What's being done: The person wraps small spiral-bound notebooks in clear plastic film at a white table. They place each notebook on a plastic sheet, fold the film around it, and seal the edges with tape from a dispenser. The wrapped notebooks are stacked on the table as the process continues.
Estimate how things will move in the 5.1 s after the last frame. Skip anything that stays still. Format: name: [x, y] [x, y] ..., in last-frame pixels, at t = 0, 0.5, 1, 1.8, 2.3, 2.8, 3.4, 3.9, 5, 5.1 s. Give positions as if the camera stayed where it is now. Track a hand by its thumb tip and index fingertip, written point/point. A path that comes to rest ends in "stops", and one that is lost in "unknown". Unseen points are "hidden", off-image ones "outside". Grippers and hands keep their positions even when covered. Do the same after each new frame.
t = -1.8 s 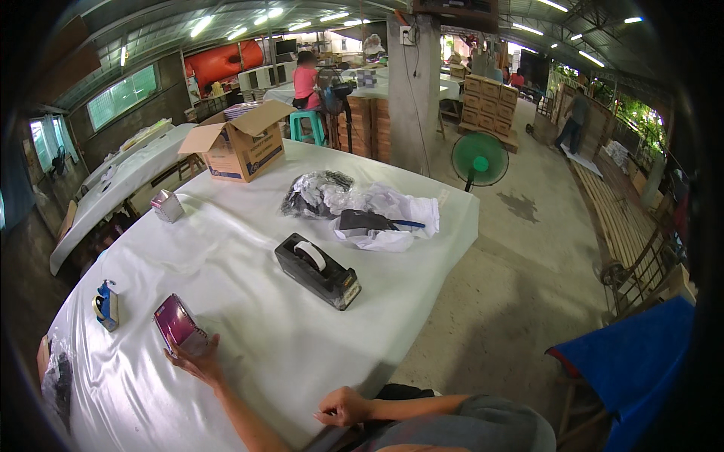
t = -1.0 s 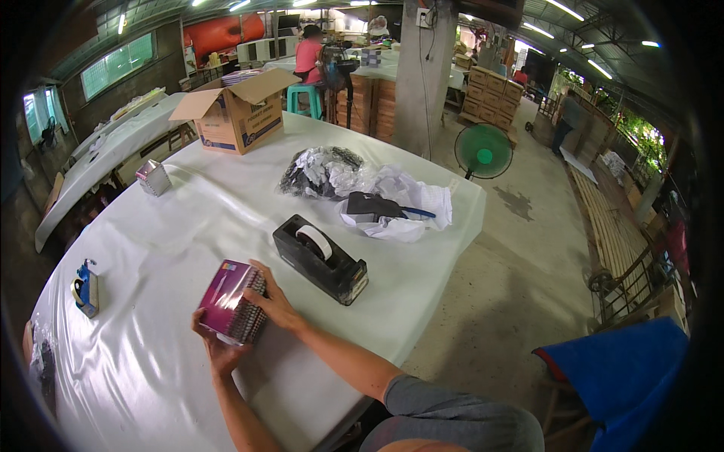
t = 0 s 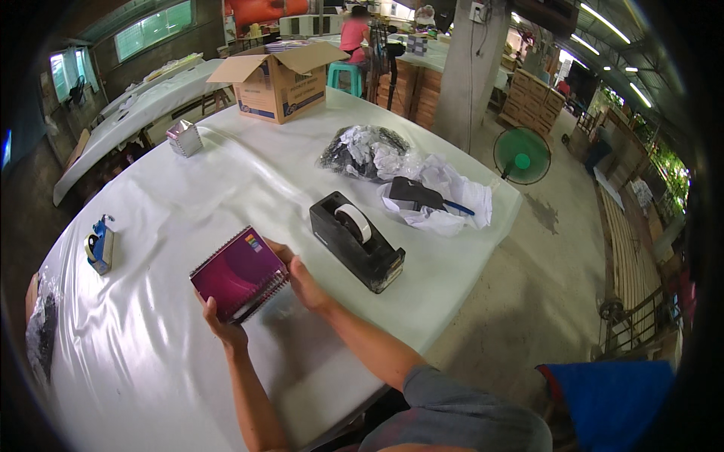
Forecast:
stack of plastic-wrapped magenta spiral notebooks: [239, 277] [254, 295] [253, 302] [245, 305] [245, 307] [245, 307] [241, 309] [253, 312] stops
left hand: [207, 299]/[204, 272] [219, 308]/[197, 262] [196, 311]/[192, 274] [181, 324]/[196, 292] [152, 346]/[154, 326] [167, 322]/[178, 300] [177, 323]/[188, 284] [185, 307]/[208, 293] [196, 307]/[217, 299] [195, 305]/[216, 297]
right hand: [293, 258]/[266, 241] [283, 280]/[276, 233] [287, 331]/[264, 250] [272, 279]/[264, 249] [293, 249]/[282, 235] [285, 254]/[267, 246] [284, 280]/[261, 248] [280, 267]/[261, 258] [284, 258]/[263, 264] [284, 258]/[265, 263]

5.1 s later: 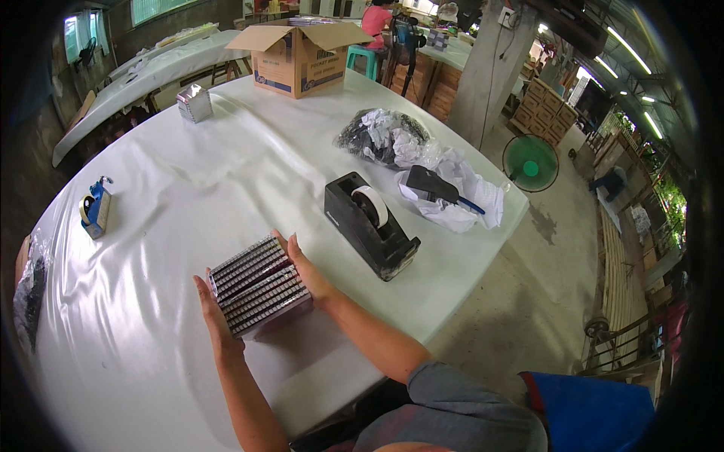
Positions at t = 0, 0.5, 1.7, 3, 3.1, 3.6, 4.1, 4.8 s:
stack of plastic-wrapped magenta spiral notebooks: [259, 287] [257, 288] [256, 289] [249, 301] [242, 305] [255, 305] [252, 282] [253, 302]
left hand: [193, 278]/[214, 271] [189, 279]/[213, 270] [186, 282]/[213, 273] [162, 292]/[192, 273] [155, 301]/[182, 280] [176, 286]/[192, 271] [202, 280]/[215, 264] [162, 293]/[171, 268]
right hand: [294, 235]/[269, 238] [291, 234]/[268, 237] [287, 237]/[269, 236] [291, 243]/[262, 248] [276, 279]/[260, 246] [255, 294]/[271, 237] [277, 238]/[265, 233] [282, 262]/[266, 265]

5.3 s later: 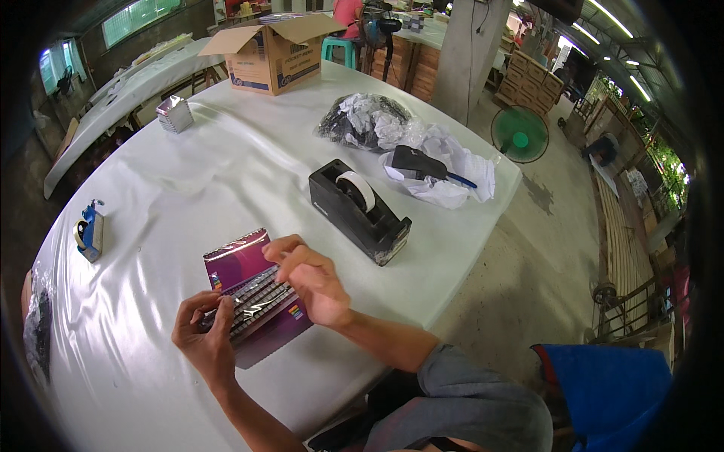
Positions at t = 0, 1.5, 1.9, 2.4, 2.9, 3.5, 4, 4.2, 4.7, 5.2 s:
stack of plastic-wrapped magenta spiral notebooks: [258, 303] [235, 254] [228, 258] [250, 260] [240, 256] [236, 287] [230, 276] [216, 286] [266, 277] [254, 278]
left hand: [225, 303]/[216, 295] [247, 275]/[208, 259] [250, 278]/[209, 264] [246, 285]/[187, 273] [214, 279]/[208, 268] [198, 311]/[177, 282] [193, 299]/[193, 275] [184, 319]/[188, 279] [270, 324]/[184, 267] [256, 309]/[211, 269]
right hand: [302, 279]/[278, 277] [207, 236]/[220, 186] [182, 240]/[198, 195] [265, 272]/[212, 226] [273, 227]/[257, 213] [265, 261]/[244, 230] [260, 279]/[242, 238] [260, 314]/[234, 250] [286, 317]/[258, 213] [293, 318]/[260, 223]

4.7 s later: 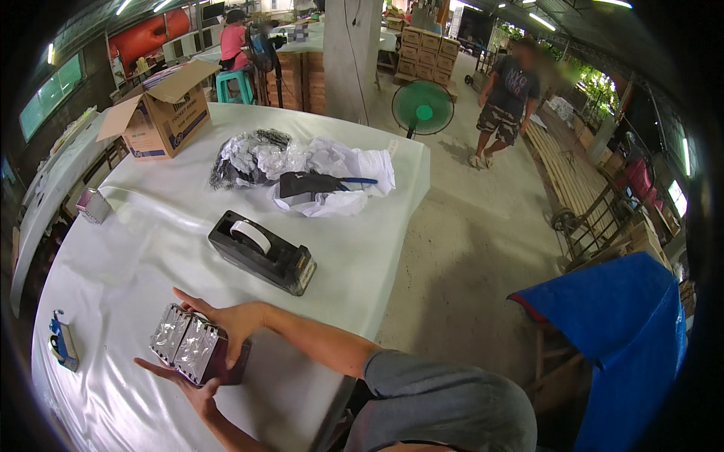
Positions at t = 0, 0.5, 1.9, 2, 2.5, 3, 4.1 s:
stack of plastic-wrapped magenta spiral notebooks: [197, 345] [192, 347] [191, 344] [191, 344] [197, 337] [138, 258] [111, 264]
left hand: [215, 384]/[138, 355] [204, 372]/[161, 348] [229, 378]/[180, 339] [224, 378]/[153, 346] [146, 379]/[141, 370] [150, 363]/[139, 377] [153, 363]/[145, 383]
right hand: [234, 371]/[176, 288] [241, 369]/[182, 295] [236, 371]/[189, 297] [232, 372]/[189, 298] [218, 314]/[197, 310] [137, 230]/[140, 236] [144, 318]/[121, 313]

